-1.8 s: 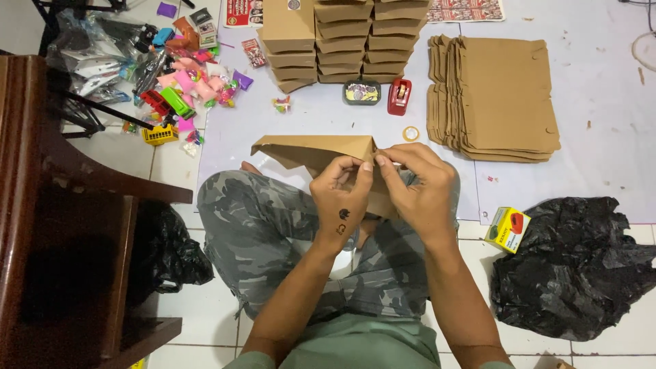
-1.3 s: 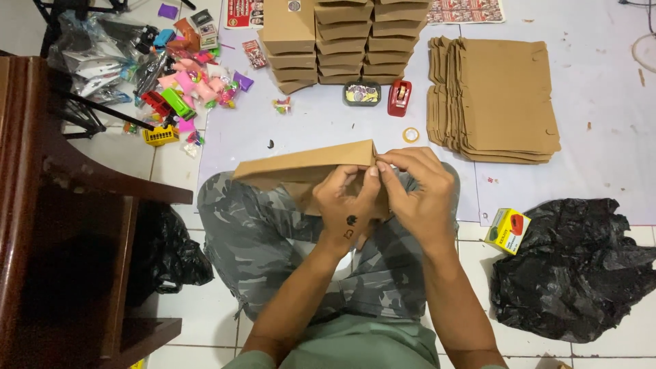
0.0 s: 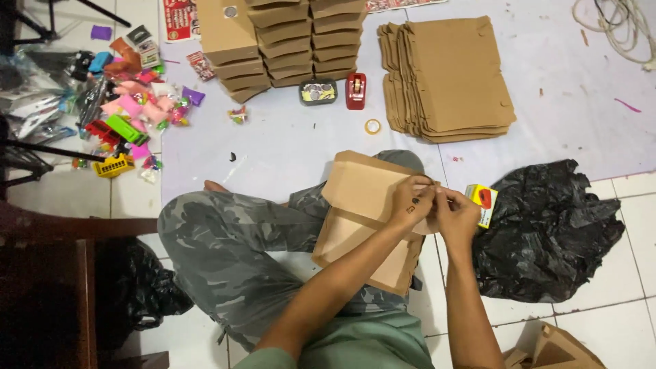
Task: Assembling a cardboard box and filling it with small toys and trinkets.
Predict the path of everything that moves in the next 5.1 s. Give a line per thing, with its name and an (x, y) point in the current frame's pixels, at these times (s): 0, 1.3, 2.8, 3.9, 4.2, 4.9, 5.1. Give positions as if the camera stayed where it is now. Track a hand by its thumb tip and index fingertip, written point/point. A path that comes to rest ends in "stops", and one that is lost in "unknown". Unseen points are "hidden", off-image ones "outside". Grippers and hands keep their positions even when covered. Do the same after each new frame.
brown cardboard clamshell box: (367, 217) (375, 227) (364, 233) (385, 242) (385, 235) (335, 175) (327, 168)
left hand: (430, 187)/(430, 182) (336, 175)/(329, 156) (413, 199)/(408, 194) (346, 184)/(351, 168) (342, 187)/(349, 165) (295, 175)/(295, 171) (303, 176)/(304, 171)
right hand: (439, 192)/(437, 188) (424, 180)/(430, 177) (423, 203)/(420, 204) (431, 198)/(430, 203) (436, 181)/(436, 187) (419, 149)/(400, 142) (331, 170)/(325, 166)

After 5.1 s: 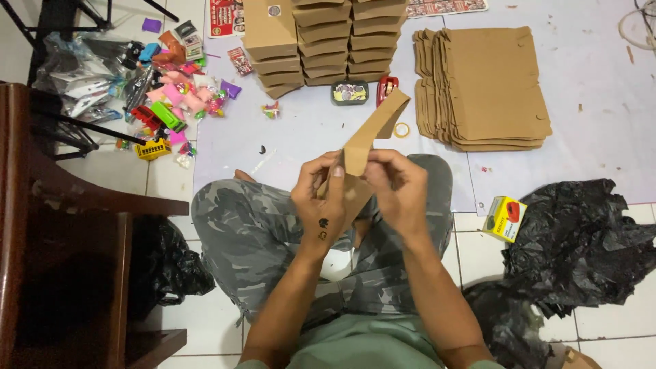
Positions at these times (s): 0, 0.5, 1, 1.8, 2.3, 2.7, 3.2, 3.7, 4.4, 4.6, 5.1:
brown cardboard clamshell box: (361, 159) (357, 155) (365, 160) (375, 160) (364, 159) (351, 158) (359, 158) (373, 162) (386, 129) (379, 116) (338, 111)
left hand: (337, 165)/(338, 160) (333, 169)/(336, 164) (337, 171)/(338, 164) (350, 180)/(348, 169) (359, 186)/(349, 175) (350, 181)/(346, 189) (358, 195)/(334, 180) (333, 193)/(340, 185) (321, 137)/(335, 136) (324, 125)/(325, 95) (286, 119)/(292, 133)
right hand: (366, 160)/(359, 158) (347, 166)/(340, 178) (350, 170)/(350, 177) (357, 170)/(351, 166) (354, 165)/(354, 146) (340, 164)/(343, 182) (348, 164)/(351, 188) (355, 182)/(356, 149) (445, 149)/(444, 126) (445, 138)/(430, 139) (384, 125)/(383, 130)

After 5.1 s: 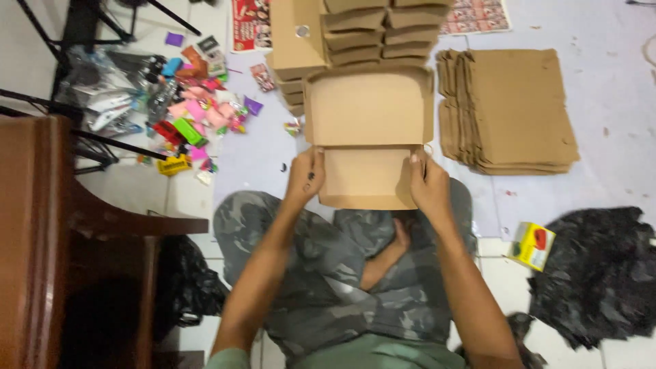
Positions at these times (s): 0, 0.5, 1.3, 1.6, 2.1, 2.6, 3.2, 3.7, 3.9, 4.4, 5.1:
brown cardboard clamshell box: (369, 139) (350, 140) (346, 135) (354, 143) stops
clear packet of pink and green trinkets: (293, 127) (293, 127) (293, 127) (293, 127) (293, 127) (293, 127) (288, 124) (284, 121) (331, 138) (418, 183) (425, 190)
clear packet of orange and yellow trinkets: hidden hidden hidden hidden (239, 111) (239, 109) (294, 129) hidden hidden hidden (451, 190)
left hand: (319, 149)/(323, 162) (319, 144)/(314, 137) (317, 144)/(306, 123) (305, 144)/(302, 130) (237, 123)/(224, 115) (239, 113)/(236, 115) (292, 141)/(288, 126) (290, 129)/(281, 125) (336, 151)/(333, 145) (409, 173)/(407, 170) (414, 179)/(419, 170)
right hand: (420, 158)/(416, 161) (390, 164)/(390, 162) (387, 174)/(392, 156) (381, 182)/(385, 180) (383, 181)/(388, 177) (383, 175)/(386, 172) (384, 174)/(387, 173) (388, 171)/(392, 168) (395, 171)/(396, 164) (450, 170)/(440, 168) (464, 175)/(458, 165)

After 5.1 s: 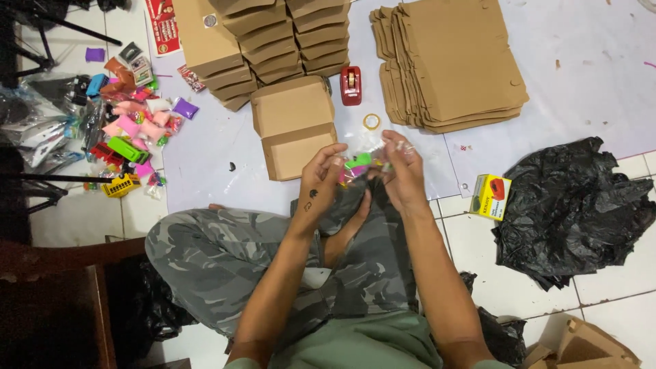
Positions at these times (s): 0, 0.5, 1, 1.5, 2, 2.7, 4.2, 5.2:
brown cardboard clamshell box: (295, 128) (295, 128) (292, 129) (277, 138) stops
clear packet of pink and green trinkets: (357, 166) (334, 174) (332, 183) (338, 187) (327, 197) (305, 159) (395, 168) (383, 187)
clear packet of orange and yellow trinkets: (381, 161) (369, 169) (370, 167) (368, 161) (358, 170) (368, 177) (437, 160) (414, 185)
left hand: (338, 158)/(344, 147) (322, 165)/(323, 158) (287, 148)/(266, 133) (257, 177)/(239, 160) (312, 170)/(311, 156) (302, 176)/(305, 177) (359, 131)/(356, 110) (354, 96)/(353, 99)
right hand: (390, 143)/(385, 134) (337, 165)/(338, 170) (337, 154)/(333, 165) (336, 154)/(337, 143) (320, 167)/(320, 151) (334, 163)/(333, 174) (408, 151)/(405, 150) (399, 176)/(394, 176)

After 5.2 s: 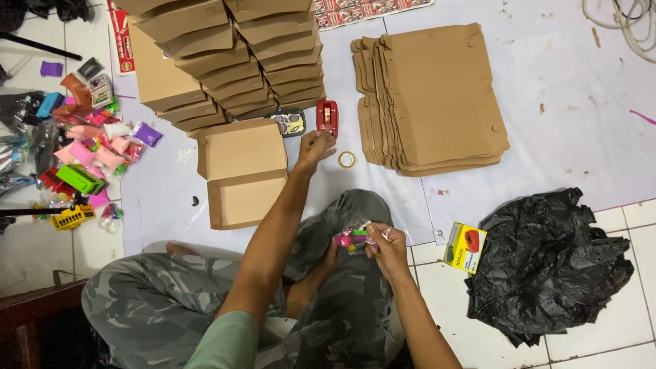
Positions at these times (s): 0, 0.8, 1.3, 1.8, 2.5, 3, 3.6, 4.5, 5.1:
clear packet of pink and green trinkets: (353, 238) (352, 224) (346, 199) (299, 276) (232, 353) (220, 347) (243, 327) (250, 360) (262, 317)
clear packet of orange and yellow trinkets: (385, 237) (390, 221) (396, 205) (371, 264) (322, 339) (316, 327) (310, 352) (319, 354) (337, 317)
left hand: (329, 132)/(329, 134) (327, 145)/(328, 145) (311, 189)/(313, 186) (258, 274)/(264, 268) (212, 368)/(167, 341) outside/(157, 366) (248, 334)/(229, 284) (247, 354)/(238, 356) (279, 313)/(281, 305)
right hand: (370, 227)/(365, 225) (371, 211)/(367, 211) (362, 188)/(359, 186) (330, 244)/(324, 244) (271, 335)/(273, 288) (269, 298)/(264, 306) (269, 316)/(262, 323) (273, 325)/(267, 335) (295, 304)/(286, 302)

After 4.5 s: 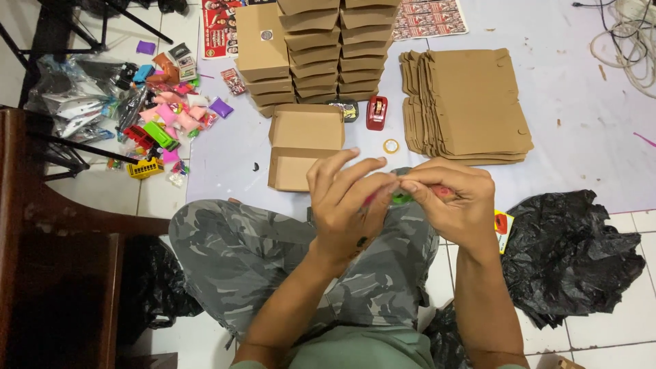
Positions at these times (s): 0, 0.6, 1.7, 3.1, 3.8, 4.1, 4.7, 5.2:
clear packet of pink and green trinkets: (390, 195) (385, 183) (449, 165) (555, 310) (468, 237) (464, 223) (457, 222) (444, 216)
clear packet of orange and yellow trinkets: (443, 192) (448, 180) (486, 161) (575, 292) hidden hidden hidden hidden
small black plastic bag: hidden hidden hidden hidden hidden (573, 265) (654, 263) (509, 209)
left hand: (397, 179)/(392, 179) (403, 176)/(403, 172) (446, 146)/(446, 155) (552, 288)/(535, 238) (469, 212)/(474, 212) (469, 199)/(469, 212) (463, 205)/(464, 211) (459, 188)/(455, 204)
right hand: (405, 175)/(400, 183) (410, 176)/(407, 169) (477, 163)/(486, 145) (548, 299)/(559, 264) (526, 242)/(523, 225) (532, 257)/(554, 261) (655, 284)/outside (514, 236)/(510, 243)

